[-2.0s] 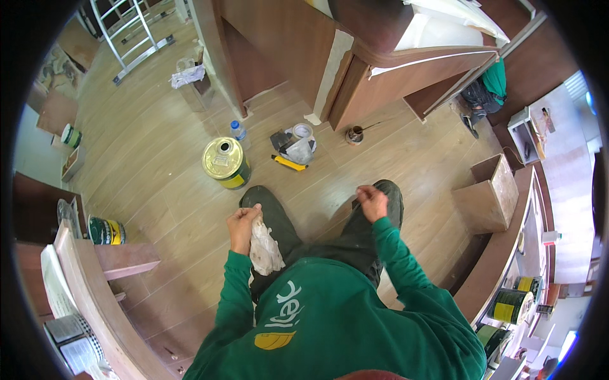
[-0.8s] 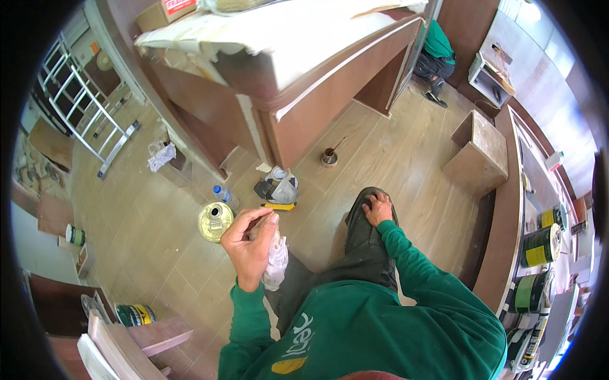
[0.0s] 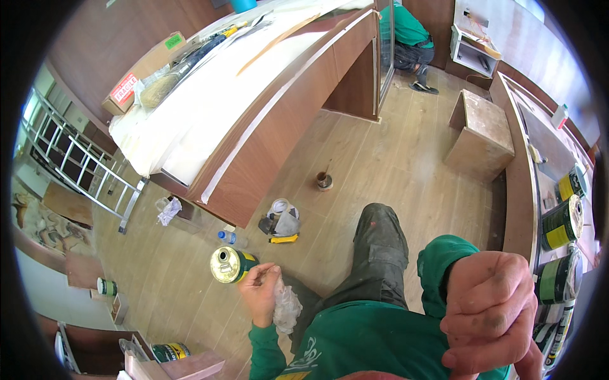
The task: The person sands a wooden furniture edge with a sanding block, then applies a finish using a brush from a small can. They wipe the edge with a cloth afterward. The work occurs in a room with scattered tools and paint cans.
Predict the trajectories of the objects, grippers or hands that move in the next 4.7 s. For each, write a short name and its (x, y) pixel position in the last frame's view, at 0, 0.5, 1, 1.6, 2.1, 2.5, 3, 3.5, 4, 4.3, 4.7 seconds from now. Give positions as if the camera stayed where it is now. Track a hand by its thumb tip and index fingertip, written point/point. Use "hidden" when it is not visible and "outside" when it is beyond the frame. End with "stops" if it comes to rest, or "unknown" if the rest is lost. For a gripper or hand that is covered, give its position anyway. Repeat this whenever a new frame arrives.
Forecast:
stained white cloth: (286, 306) (288, 307) (287, 309) (285, 312) (285, 315) (285, 312) (285, 304) (328, 243) (382, 214) (395, 222) (396, 223)
left hand: (276, 269)/(273, 265) (279, 270)/(276, 266) (280, 270)/(277, 267) (275, 274)/(272, 271) (271, 276)/(268, 273) (272, 275)/(269, 272) (268, 268)/(267, 265) (310, 221)/(304, 212) (297, 282)/(290, 273) (319, 274)/(309, 264) (327, 272)/(316, 261)

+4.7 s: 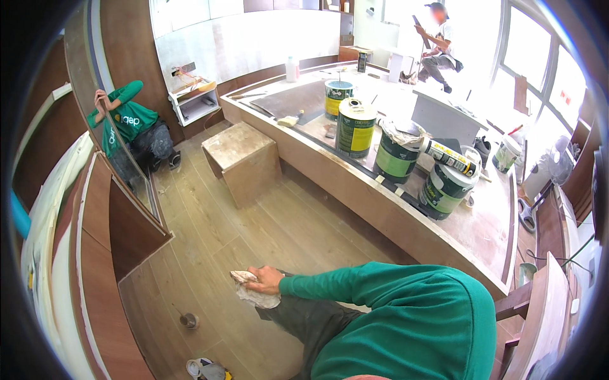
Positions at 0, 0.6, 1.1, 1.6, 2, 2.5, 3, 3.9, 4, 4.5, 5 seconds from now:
stained white cloth: (253, 290) (246, 294) (232, 312) (234, 310) (232, 311) (232, 313) (232, 316) (232, 316) (232, 317) (233, 314) (233, 311)
left hand: (274, 364)/(260, 367) outside outside outside unknown
right hand: (245, 285)/(250, 275) (237, 289)/(242, 279) (222, 307)/(228, 296) (222, 306)/(225, 294) (220, 307)/(223, 295) (220, 309)/(225, 298) (222, 312)/(227, 302) (223, 311)/(228, 302) (222, 311)/(228, 302) (223, 308)/(228, 300) (224, 306)/(229, 297)

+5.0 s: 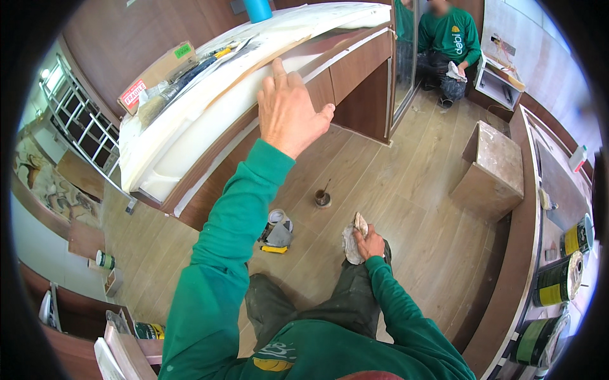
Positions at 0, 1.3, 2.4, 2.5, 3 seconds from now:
stained white cloth: (354, 240) (356, 233) (308, 109) (309, 103) (348, 170)
left hand: (324, 106)/(291, 77) (283, 324)/(271, 311) (280, 321)/(272, 313) (281, 318)/(272, 310) (287, 310)/(265, 295)
right hand: (356, 231)/(366, 231) (365, 217)/(368, 214) (290, 65)/(300, 61) (287, 61)/(297, 57) (334, 132)/(342, 133)

